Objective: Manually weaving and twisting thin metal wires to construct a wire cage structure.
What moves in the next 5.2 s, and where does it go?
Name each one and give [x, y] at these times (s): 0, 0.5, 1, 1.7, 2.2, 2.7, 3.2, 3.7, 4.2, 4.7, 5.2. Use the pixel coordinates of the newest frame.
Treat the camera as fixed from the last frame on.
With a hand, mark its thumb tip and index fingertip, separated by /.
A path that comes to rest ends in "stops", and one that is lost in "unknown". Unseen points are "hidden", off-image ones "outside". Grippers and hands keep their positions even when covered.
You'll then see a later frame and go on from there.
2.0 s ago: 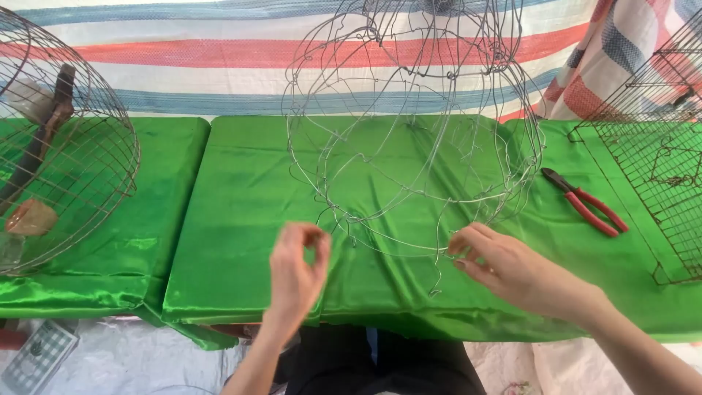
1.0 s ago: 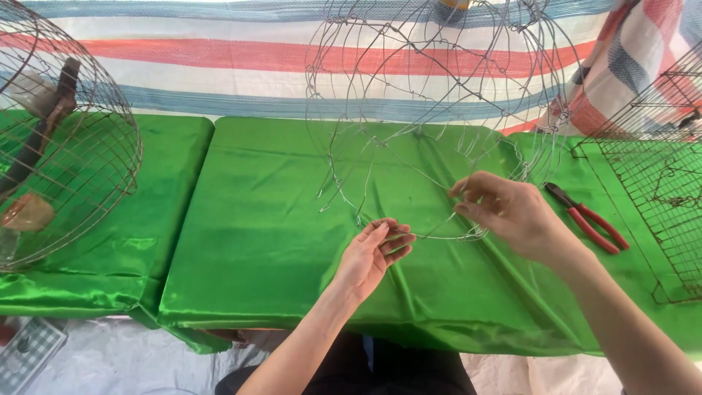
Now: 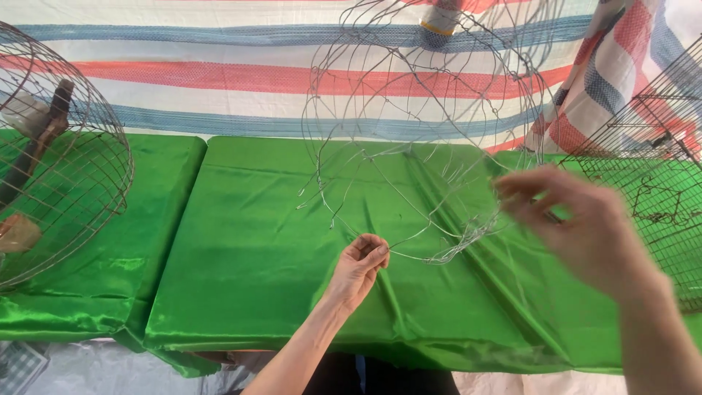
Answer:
silver woven wire cage frame: [422, 115] [417, 116] [411, 111] [404, 120] [404, 110] [401, 112] [400, 111] [397, 106] [398, 107] [401, 106] [403, 105]
left hand: [384, 251]/[379, 242] [379, 253]/[373, 247] [380, 257]/[377, 246] [376, 255]/[379, 246] [373, 247]/[376, 239] [369, 252]/[372, 244] [352, 265]/[361, 266] [381, 234]/[386, 211] [370, 215]/[387, 215] [356, 231]/[361, 223] [331, 159]/[294, 110]
right hand: [509, 216]/[498, 190] [512, 55]/[552, 9] [468, 39]/outside [448, 61]/outside [407, 248]/[406, 215] [388, 235]/[385, 231] [394, 227]/[389, 235] [389, 232]/[384, 239] [388, 230]/[380, 240] [395, 229]/[394, 233] [401, 220]/[399, 228]

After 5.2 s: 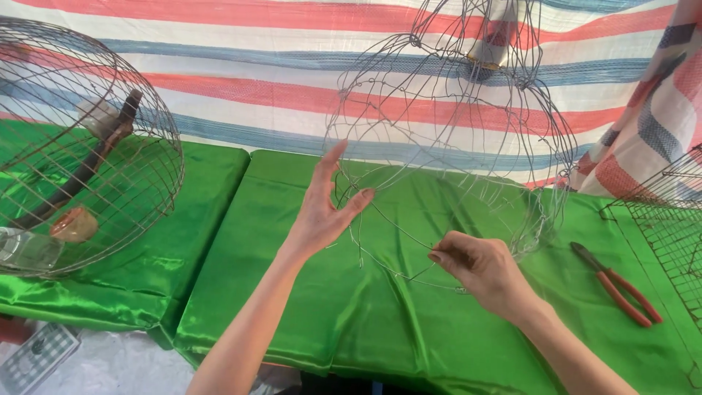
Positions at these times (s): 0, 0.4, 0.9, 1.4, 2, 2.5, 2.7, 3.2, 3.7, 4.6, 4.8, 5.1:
left hand: [378, 192]/[345, 140] [368, 201]/[339, 156] [360, 214]/[342, 180] [359, 227]/[347, 193] [360, 226]/[344, 188] [360, 227]/[345, 189] [363, 227]/[346, 190] [369, 214]/[344, 161] [367, 219]/[342, 166] [362, 238]/[364, 232] [360, 233]/[363, 225] [339, 221]/[339, 216]
right hand: [440, 257]/[436, 265] [444, 254]/[440, 259] [428, 281]/[435, 284] [430, 291]/[438, 296] [433, 287]/[436, 290] [438, 284]/[434, 282] [434, 289]/[436, 291] [438, 278]/[438, 283] [432, 285]/[431, 288] [442, 270]/[438, 274] [444, 264]/[440, 275] [444, 264]/[441, 276]

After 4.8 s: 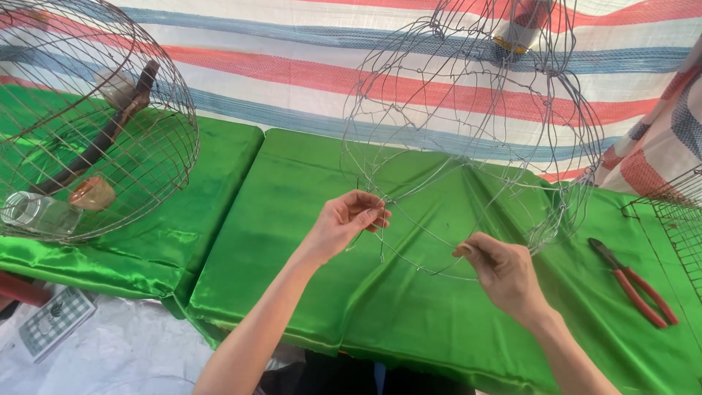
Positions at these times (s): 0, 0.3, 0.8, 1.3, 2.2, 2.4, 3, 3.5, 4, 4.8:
silver woven wire cage frame: [474, 125] [473, 125] [471, 125] [473, 124] [471, 124] [468, 125] [469, 137] [470, 131] [470, 129] [464, 136]
left hand: [378, 214]/[381, 206] [356, 201]/[357, 197] [372, 186]/[382, 192] [377, 194]/[379, 190] [376, 200]/[380, 193] [381, 223]/[381, 215] [375, 237]/[377, 227] [377, 224]/[381, 210] [370, 223]/[380, 218] [351, 235]/[357, 244]
right hand: [463, 250]/[458, 260] [463, 249]/[459, 262] [464, 252]/[459, 256] [461, 254]/[456, 258] [458, 252]/[456, 257] [455, 256]/[452, 260] [441, 284]/[437, 273] [444, 290]/[435, 265] [378, 221]/[376, 220] [375, 230]/[373, 236]

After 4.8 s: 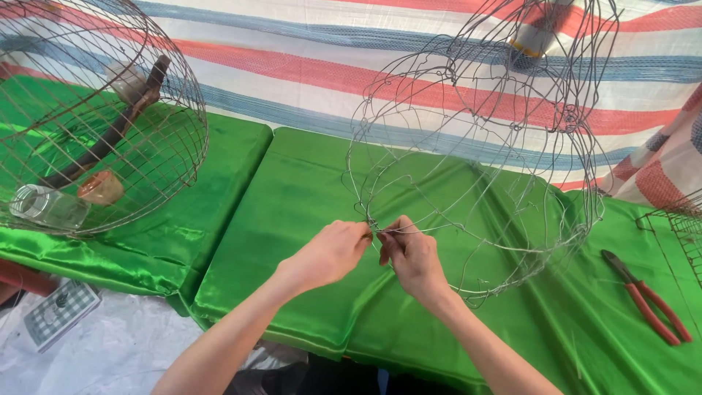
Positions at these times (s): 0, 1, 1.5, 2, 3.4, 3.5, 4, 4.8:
left hand: [359, 240]/[365, 249] [382, 235]/[381, 246] [382, 262]/[375, 262] [400, 262]/[395, 256] [418, 239]/[404, 242] [420, 234]/[407, 236] [411, 222]/[396, 229] [403, 238]/[411, 230]
right hand: [383, 236]/[381, 242] [393, 262]/[383, 251] [389, 250]/[381, 233] [369, 248]/[373, 233] [391, 237]/[386, 233] [394, 238]/[389, 240] [388, 243]/[391, 239] [391, 242]/[397, 238]

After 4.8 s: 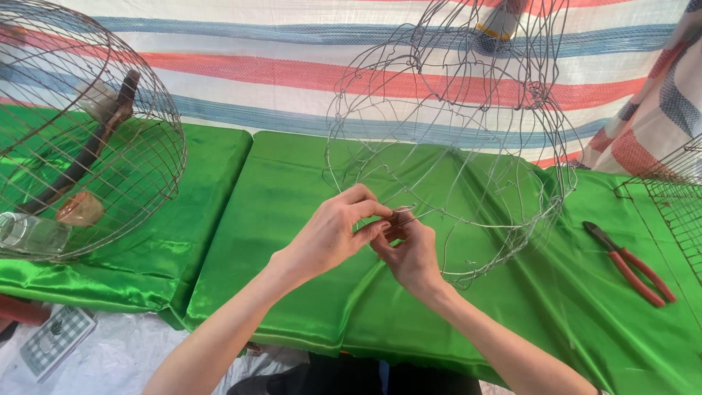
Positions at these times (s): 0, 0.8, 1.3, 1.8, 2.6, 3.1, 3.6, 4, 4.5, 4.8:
left hand: [382, 227]/[389, 218] [394, 187]/[414, 173] [387, 181]/[413, 174] [373, 172]/[396, 210] [363, 279]/[368, 257] [365, 244]/[385, 234] [358, 245]/[360, 229] [371, 228]/[370, 214] [369, 249]/[354, 261] [359, 236]/[361, 253]
right hand: [374, 233]/[379, 228] [390, 201]/[392, 200] [388, 198]/[389, 196] [382, 225]/[384, 212] [371, 230]/[363, 221] [377, 216]/[363, 214] [371, 230]/[358, 219] [388, 240]/[376, 231] [376, 236]/[364, 216] [379, 246]/[363, 204]

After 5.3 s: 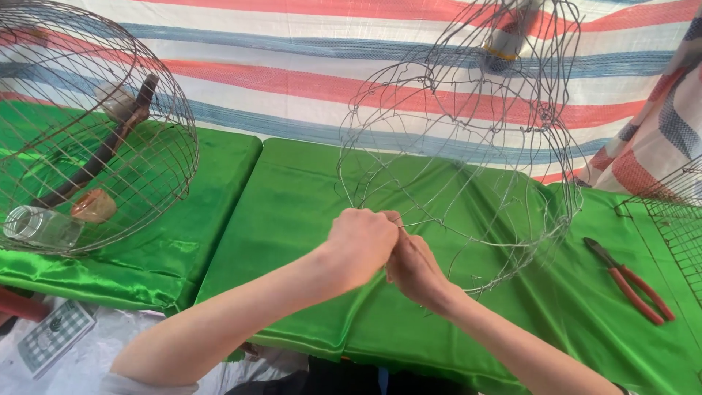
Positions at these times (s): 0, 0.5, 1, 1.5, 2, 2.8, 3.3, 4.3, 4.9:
left hand: [376, 247]/[372, 251] [410, 311]/[360, 290] [366, 246]/[361, 260] [392, 233]/[384, 236] [390, 231]/[382, 241] [393, 219]/[387, 199] [393, 231]/[397, 226] [418, 203]/[411, 216] [409, 203]/[410, 201]
right hand: [391, 255]/[370, 225] [386, 245]/[371, 226] [381, 250]/[383, 198] [385, 261]/[374, 255] [395, 236]/[391, 209] [400, 216]/[396, 209] [393, 217]/[392, 214] [401, 222]/[382, 228] [401, 230]/[391, 230]

